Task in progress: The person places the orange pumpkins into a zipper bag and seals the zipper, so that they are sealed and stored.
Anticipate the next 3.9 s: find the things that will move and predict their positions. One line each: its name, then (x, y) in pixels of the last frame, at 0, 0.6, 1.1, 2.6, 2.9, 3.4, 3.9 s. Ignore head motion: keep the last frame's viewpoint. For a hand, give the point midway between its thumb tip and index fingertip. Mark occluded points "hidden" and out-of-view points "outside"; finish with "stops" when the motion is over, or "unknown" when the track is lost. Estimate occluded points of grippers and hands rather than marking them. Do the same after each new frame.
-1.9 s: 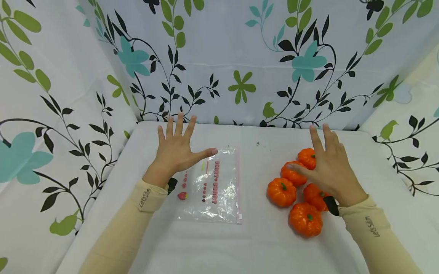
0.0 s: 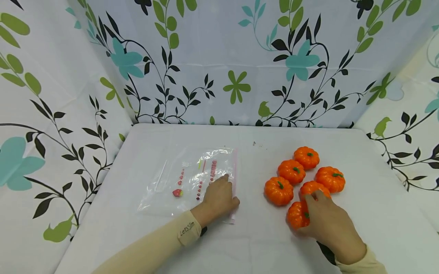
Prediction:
clear plastic zipper bag: (192, 183) (182, 178) (187, 175) (191, 173) (192, 173) (190, 175) (189, 175)
small orange pumpkin: (302, 216) (297, 217) (254, 186) (220, 183) (213, 182) (202, 180) (198, 179)
left hand: (227, 195) (214, 189) (214, 181) (219, 182) stops
right hand: (294, 213) (293, 217) (250, 187) (223, 184) (221, 187) (224, 181) (217, 189)

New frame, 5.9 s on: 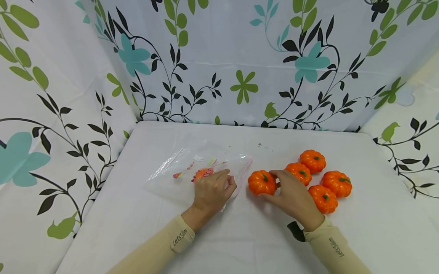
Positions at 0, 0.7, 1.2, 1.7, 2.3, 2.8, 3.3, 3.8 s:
small orange pumpkin: (262, 183) (241, 180) (232, 180) hidden hidden (204, 179) (203, 175) (203, 175)
right hand: (262, 185) (241, 181) (228, 180) (225, 181) (231, 180) (223, 186) (249, 174) (297, 158)

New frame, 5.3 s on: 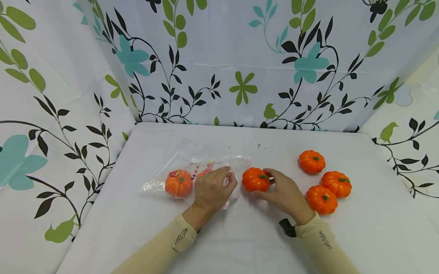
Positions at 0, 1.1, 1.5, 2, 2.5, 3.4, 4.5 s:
small orange pumpkin: (256, 180) (229, 164) (227, 163) (223, 162) (216, 158) stops
right hand: (256, 181) (230, 172) (236, 171) (231, 177) (222, 179) (303, 169) (310, 199)

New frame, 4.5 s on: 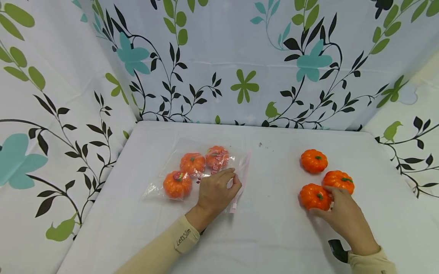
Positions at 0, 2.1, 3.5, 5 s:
small orange pumpkin: (315, 198) (207, 182) (202, 176) (202, 176)
right hand: (312, 198) (224, 182) (228, 189) (339, 183)

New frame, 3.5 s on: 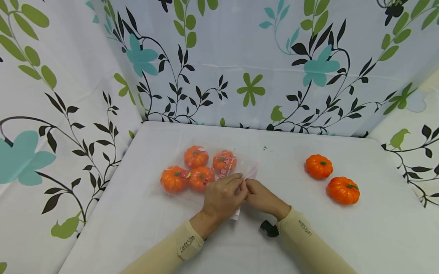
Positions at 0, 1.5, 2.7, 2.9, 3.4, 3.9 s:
small orange pumpkin: (343, 191) (343, 191) (268, 177) (258, 177) (245, 172) (237, 169)
left hand: (240, 181) (242, 178) (245, 175) stops
right hand: (233, 192) (345, 189) (266, 178) (253, 177) (241, 174) (245, 176)

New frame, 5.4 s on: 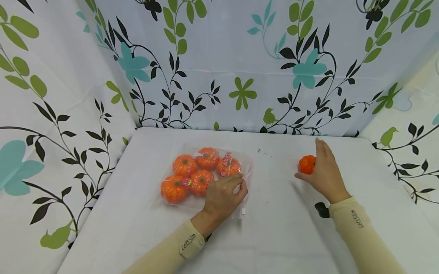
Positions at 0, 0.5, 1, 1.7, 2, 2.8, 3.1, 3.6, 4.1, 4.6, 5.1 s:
small orange pumpkin: (311, 166) (311, 167) (301, 170) (250, 188) (243, 194) hidden hidden hidden hidden (230, 184) (230, 184)
left hand: (240, 180) (239, 181) (239, 182) (239, 181) (239, 183) (241, 184) (242, 184) (243, 184) (247, 181) (250, 180) (246, 197)
right hand: (302, 157) (311, 167) (300, 170) (247, 187) (235, 191) (231, 184) (237, 190) (238, 186) (244, 187) (259, 181) (256, 193)

